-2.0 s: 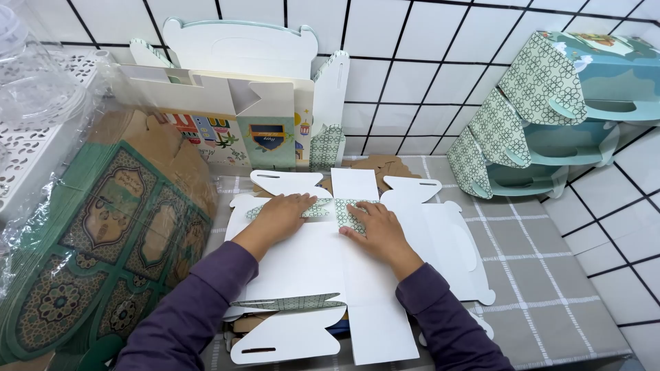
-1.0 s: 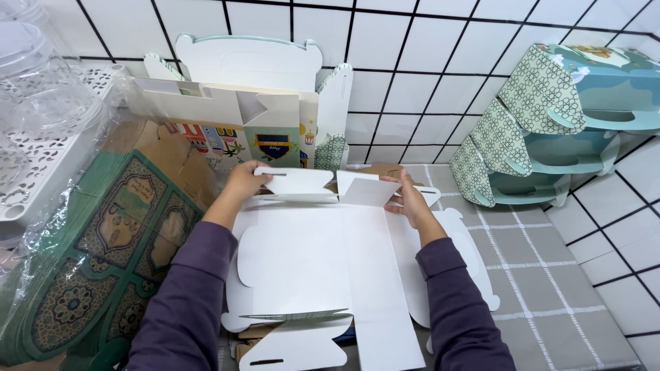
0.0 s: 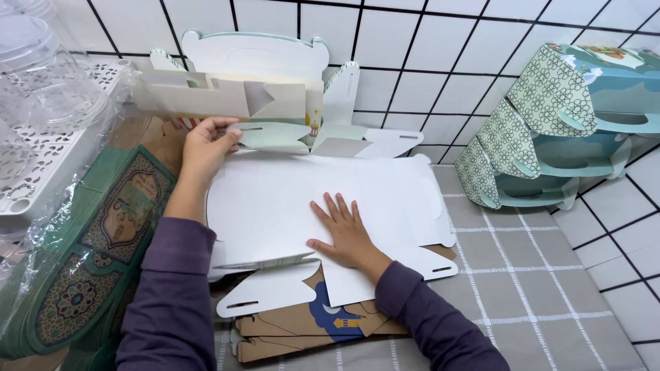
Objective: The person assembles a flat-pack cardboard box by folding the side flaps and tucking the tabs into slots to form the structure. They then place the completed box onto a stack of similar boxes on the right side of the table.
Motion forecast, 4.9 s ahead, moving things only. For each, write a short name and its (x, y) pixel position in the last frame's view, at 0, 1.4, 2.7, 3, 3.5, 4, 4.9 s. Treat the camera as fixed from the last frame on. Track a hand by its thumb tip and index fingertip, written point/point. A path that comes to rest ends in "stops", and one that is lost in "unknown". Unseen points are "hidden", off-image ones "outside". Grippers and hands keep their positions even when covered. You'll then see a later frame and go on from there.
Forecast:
left hand: (239, 133)/(236, 120) (347, 301)/(338, 252) (340, 253)/(357, 237) (370, 277)/(370, 252) (361, 293)/(367, 254) (383, 274)/(395, 256) (402, 255)/(407, 245)
right hand: (304, 243)/(311, 205) (342, 214)/(343, 193) (357, 226)/(361, 197) (379, 218)/(381, 199) (443, 215)/(443, 221) (452, 212)/(458, 210) (472, 203)/(476, 202)

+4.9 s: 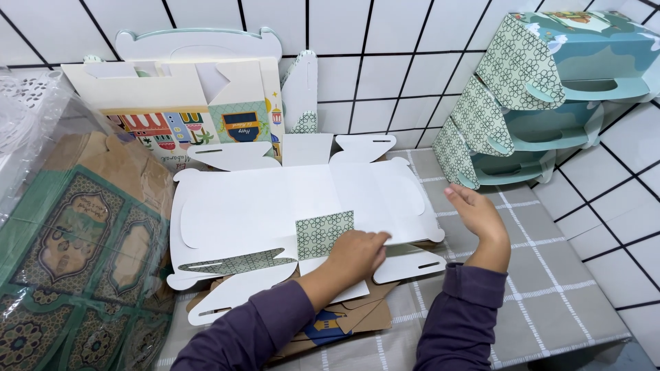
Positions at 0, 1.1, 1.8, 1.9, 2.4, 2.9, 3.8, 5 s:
right hand: (449, 189)/(454, 187) (422, 189)/(429, 175) (393, 192)/(399, 182) (388, 191)/(393, 180) (378, 148)/(382, 132) (385, 143)/(383, 128) (395, 137)/(390, 129) (358, 151)/(359, 144)

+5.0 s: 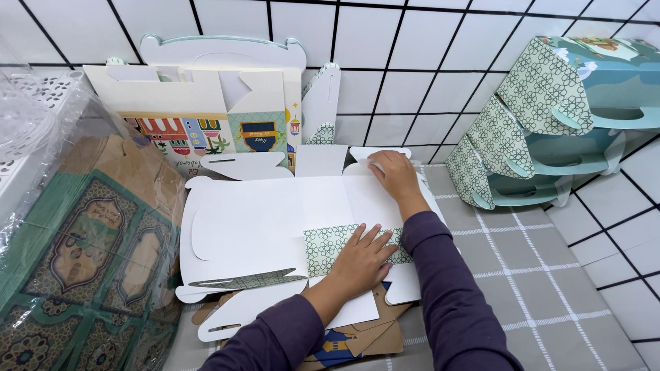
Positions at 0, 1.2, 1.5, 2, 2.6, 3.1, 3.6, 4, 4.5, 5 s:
left hand: (391, 263)/(396, 246) (392, 264)/(400, 246) (388, 279)/(403, 252) (228, 297)/(219, 264) (260, 261)/(270, 251) (313, 249)/(305, 233) (313, 245)/(319, 238) (334, 258)/(336, 254) (353, 264)/(351, 252) (349, 260)/(351, 254)
right hand: (371, 165)/(372, 158) (372, 173)/(365, 171) (473, 205)/(425, 182) (451, 272)/(455, 248) (424, 237)/(428, 232) (400, 223)/(402, 217) (385, 223)/(386, 218) (393, 226)/(397, 221) (373, 236)/(376, 235) (390, 256)/(431, 213)

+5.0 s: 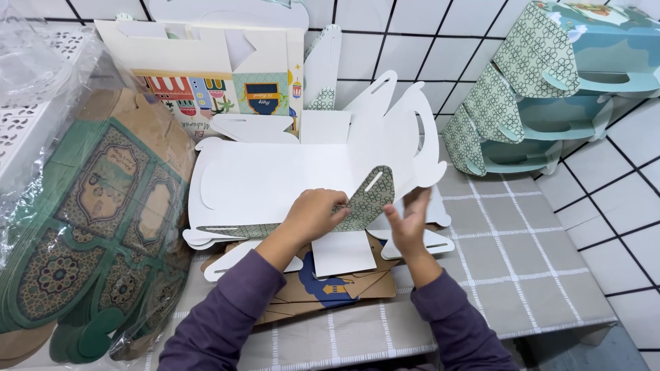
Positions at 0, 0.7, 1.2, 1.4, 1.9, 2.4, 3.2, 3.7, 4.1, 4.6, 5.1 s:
teal Eid Mubarak cardboard gift box: (332, 180) (331, 181) (329, 184) (328, 180) (326, 167) (330, 165) (345, 165) (323, 171) (323, 169) (344, 161) (354, 161)
left hand: (344, 211)/(346, 207) (326, 234)/(323, 197) (269, 224)/(276, 219) (282, 214)/(291, 206) (333, 207)/(339, 202) (333, 209)/(345, 215) (344, 232)/(298, 173) (333, 251)/(254, 186) (288, 228)/(237, 150) (296, 226)/(246, 152) (311, 206)/(273, 124)
right hand: (382, 206)/(422, 169) (356, 218)/(389, 186) (356, 211)/(388, 182) (358, 210)/(389, 182) (355, 213)/(383, 182) (355, 210)/(386, 180) (351, 221)/(382, 186) (356, 260)/(344, 209) (349, 233)/(355, 199) (378, 214)/(416, 184) (417, 198)/(448, 178)

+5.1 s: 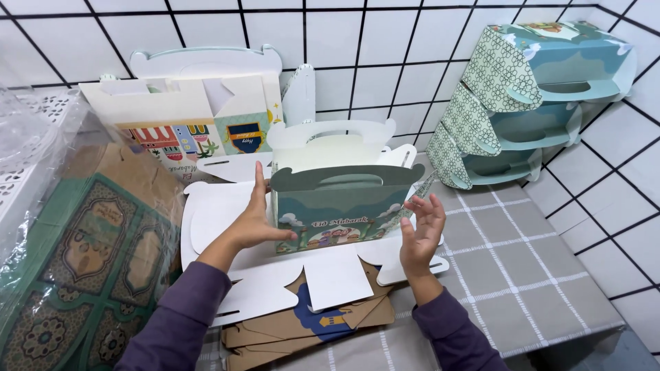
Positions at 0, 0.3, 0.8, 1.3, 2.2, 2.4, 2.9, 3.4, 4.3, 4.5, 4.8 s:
teal Eid Mubarak cardboard gift box: (338, 191) (295, 184) (285, 168) (279, 168) (265, 173) (257, 171) (257, 176) (246, 180) (237, 183) stops
left hand: (300, 239)/(256, 162) (255, 232)/(228, 178) (261, 212)/(197, 183) (263, 215)/(197, 189) (263, 227)/(200, 191) (294, 230)/(257, 190) (328, 212)/(317, 188) (301, 217)/(295, 211) (283, 221)/(284, 221) (273, 221)/(277, 221) (279, 218)/(275, 217)
right hand: (405, 220)/(432, 198) (407, 208)/(414, 192) (361, 184)/(369, 168) (342, 193)/(355, 166) (310, 218)/(345, 174) (303, 220)/(337, 174) (305, 228)/(331, 189) (305, 224)/(324, 191) (313, 212)/(315, 196) (317, 209)/(319, 194) (318, 208)/(320, 195)

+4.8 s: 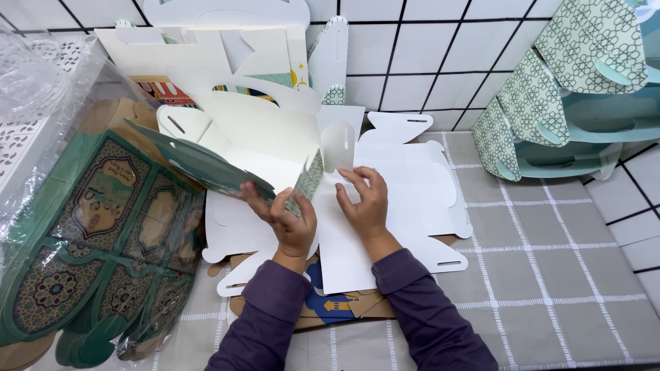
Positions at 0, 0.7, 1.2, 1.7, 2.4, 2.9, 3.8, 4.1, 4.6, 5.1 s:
teal Eid Mubarak cardboard gift box: (250, 150) (251, 152) (257, 153) stops
left hand: (294, 192)/(289, 191) (296, 193)/(291, 203) (301, 204)/(296, 219) (303, 203)/(301, 217) (303, 206)/(314, 206) (306, 215)/(314, 188) (295, 215)/(298, 189) (305, 207)/(315, 185) (320, 229)/(353, 235) (265, 192)/(229, 174)
right hand: (339, 184)/(342, 170) (323, 194)/(316, 161) (323, 193)/(317, 161) (323, 188)/(311, 171) (320, 175)/(313, 173) (317, 175)/(307, 172) (315, 180)/(297, 172) (317, 176)/(301, 169) (341, 160)/(344, 141) (373, 125)/(332, 140)

